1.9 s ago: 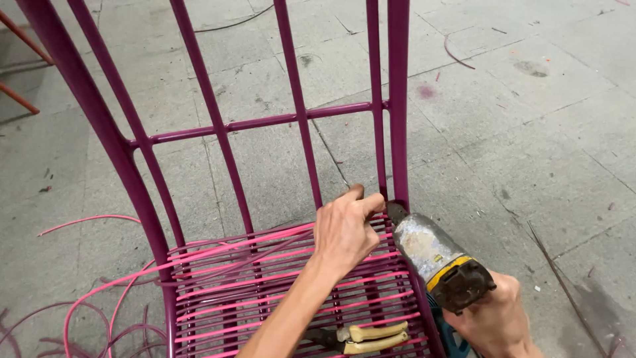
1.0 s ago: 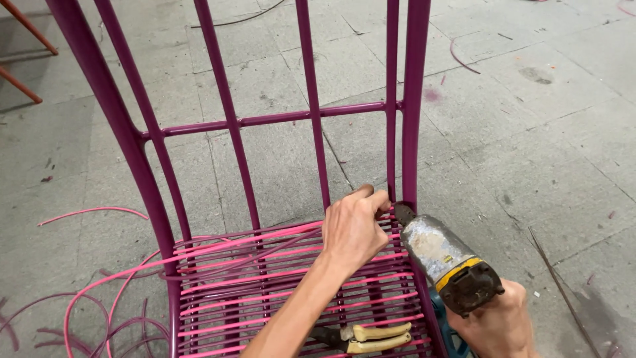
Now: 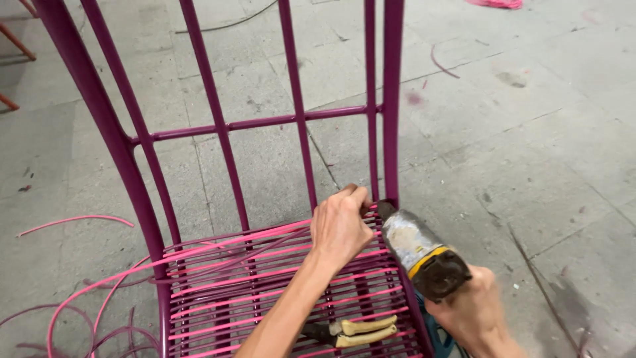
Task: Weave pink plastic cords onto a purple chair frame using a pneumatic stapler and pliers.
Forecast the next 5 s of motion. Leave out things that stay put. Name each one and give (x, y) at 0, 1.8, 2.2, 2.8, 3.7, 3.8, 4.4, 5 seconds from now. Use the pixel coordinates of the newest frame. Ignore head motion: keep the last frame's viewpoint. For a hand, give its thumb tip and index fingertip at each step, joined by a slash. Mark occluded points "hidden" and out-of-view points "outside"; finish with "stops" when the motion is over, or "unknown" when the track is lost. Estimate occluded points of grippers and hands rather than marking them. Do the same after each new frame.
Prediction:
grey pneumatic stapler: (419, 253) (354, 351) stops
blue and orange pliers: hidden hidden hidden (407, 230) (402, 231) (403, 230) (413, 248) (370, 205)
bunch of long pink and purple cords: (224, 244) (234, 241) (239, 233) (243, 211) (243, 220) (243, 220) (242, 220) (256, 190)
left hand: (358, 213)/(365, 205) (363, 214)/(372, 204) (365, 209)/(372, 201) (338, 212)/(349, 197) (347, 206)/(353, 201) (347, 206)/(353, 201) (340, 204)/(351, 196) (367, 171)/(371, 168)

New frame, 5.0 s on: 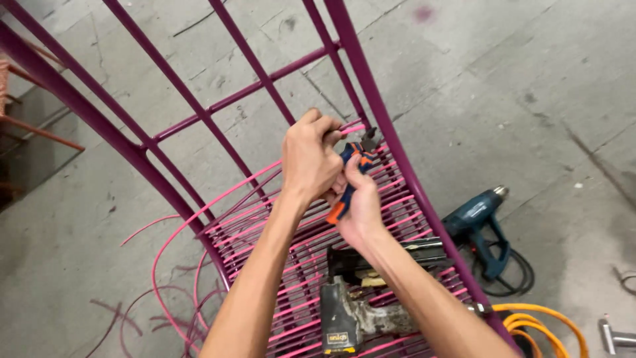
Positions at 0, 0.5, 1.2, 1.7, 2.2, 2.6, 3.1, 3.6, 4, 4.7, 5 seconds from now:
grey pneumatic stapler: (370, 308) (370, 308) (370, 308) (370, 308) (370, 308) (370, 308) (370, 308) (370, 308) (370, 308) (370, 308) (373, 289)
blue and orange pliers: (356, 164) (346, 170) (327, 153) hidden hidden hidden hidden hidden hidden hidden hidden
bunch of long pink and purple cords: (238, 186) (237, 187) (231, 185) (250, 198) (249, 201) (249, 198) (252, 192) (249, 199) (251, 197) (252, 200) (250, 202)
left hand: (334, 135)/(338, 130) (328, 132)/(330, 128) (317, 128)/(323, 120) (350, 151)/(356, 144) (344, 155)/(354, 138) (345, 157)/(351, 133) (344, 149)/(354, 129) (340, 149)/(346, 135) (345, 140)/(342, 134) (342, 147)/(347, 137) (343, 147)/(350, 136)
right hand: (353, 158)/(338, 168) (352, 162)/(329, 171) (329, 158)/(320, 149) outside unknown

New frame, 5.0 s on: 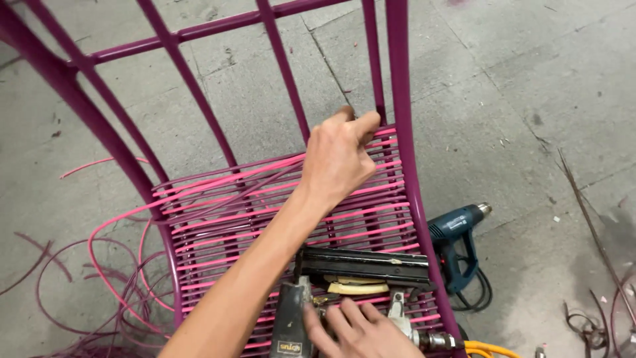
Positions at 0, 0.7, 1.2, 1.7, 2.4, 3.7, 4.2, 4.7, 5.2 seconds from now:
grey pneumatic stapler: (348, 306) (472, 203) (454, 185) (449, 183) (442, 182) (361, 352) stops
bunch of long pink and purple cords: (229, 181) (223, 184) (223, 187) (224, 188) (220, 190) (225, 185) (194, 192) (184, 197) (183, 203)
left hand: (357, 142)/(369, 131) (354, 145)/(366, 131) (353, 146)/(364, 130) (353, 150)/(362, 133) (356, 147)/(361, 134) (364, 143)/(362, 129) (308, 168)/(302, 145) (288, 163)/(296, 155) (285, 161)/(294, 149)
right hand: (329, 347)/(309, 310) (446, 252)/(457, 230) (436, 218)/(456, 217) (432, 215)/(453, 213) (425, 213)/(441, 215) (404, 173)/(392, 157) (377, 140)/(371, 129) (337, 147)/(317, 145) (332, 145)/(314, 136)

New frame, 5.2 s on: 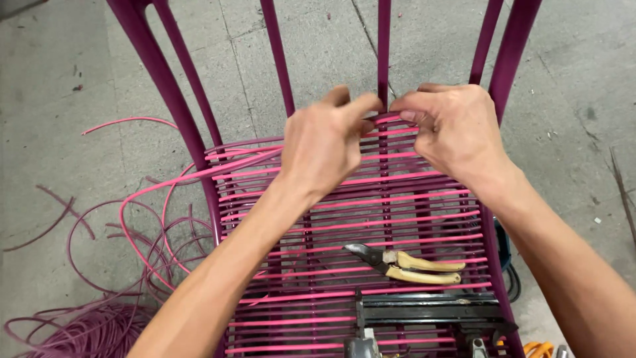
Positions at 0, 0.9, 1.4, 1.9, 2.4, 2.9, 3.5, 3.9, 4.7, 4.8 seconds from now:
bunch of long pink and purple cords: (243, 163) (244, 162) (237, 173) (227, 170) (242, 171) (246, 170) (238, 168) stops
left hand: (360, 128)/(374, 116) (355, 139)/(363, 132) (353, 148)/(367, 139) (349, 151)/(366, 143) (356, 147)/(373, 133) (357, 148)/(365, 140) (354, 148)/(371, 134) (351, 146)/(366, 133) stops
right hand: (414, 116)/(396, 104) (423, 126)/(395, 111) (416, 131)/(394, 119) (434, 147)/(407, 127) (424, 132)/(402, 125) (417, 132)/(403, 125) (412, 130)/(399, 123) (415, 138)/(394, 119) (420, 122)/(413, 118) (422, 122)/(415, 120)

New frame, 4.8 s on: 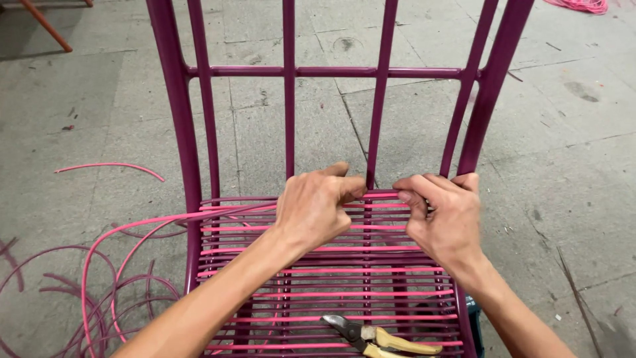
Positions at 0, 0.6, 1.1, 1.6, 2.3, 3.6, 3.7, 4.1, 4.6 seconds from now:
teal Bosch heat gun: (472, 316) (472, 316) (472, 316) (472, 316) (472, 316) (472, 316) (472, 316) (472, 316) (547, 286)
left hand: (342, 202)/(355, 195) (342, 206)/(359, 194) (346, 200)/(368, 184) (348, 196)/(368, 186) (348, 198)/(368, 185) (345, 200)/(370, 183) (344, 200)/(370, 181) (343, 200)/(366, 186) (344, 190)/(356, 185)
right hand: (404, 192)/(398, 190) (413, 204)/(385, 183) (413, 202)/(388, 180) (417, 194)/(403, 180) (415, 199)/(400, 184) unknown

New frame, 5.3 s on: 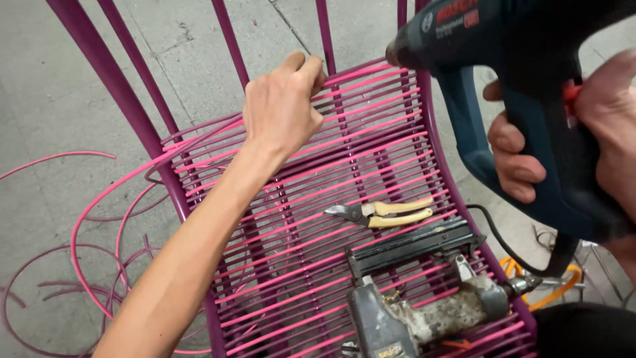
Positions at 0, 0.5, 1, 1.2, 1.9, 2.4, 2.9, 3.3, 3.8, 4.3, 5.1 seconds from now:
teal Bosch heat gun: (527, 89) (484, 108) (464, 106) (471, 87) outside (609, 109) (586, 100) (628, 90) (610, 85) (622, 72) outside
left hand: (307, 98)/(313, 85) (306, 98)/(304, 81) (312, 101)/(309, 80) (311, 101)/(308, 83) (310, 101)/(309, 90) (308, 100)/(306, 91) stops
right hand: (578, 82)/(493, 96) (555, 82)/(478, 96) (564, 56)/(435, 106) (553, 69)/(438, 118) (571, 105)/(465, 129) (537, 120)/(451, 146) (527, 117)/(441, 140) (541, 115)/(449, 136) (538, 109)/(452, 141) (564, 97)/(461, 124) (577, 123)/(510, 106)

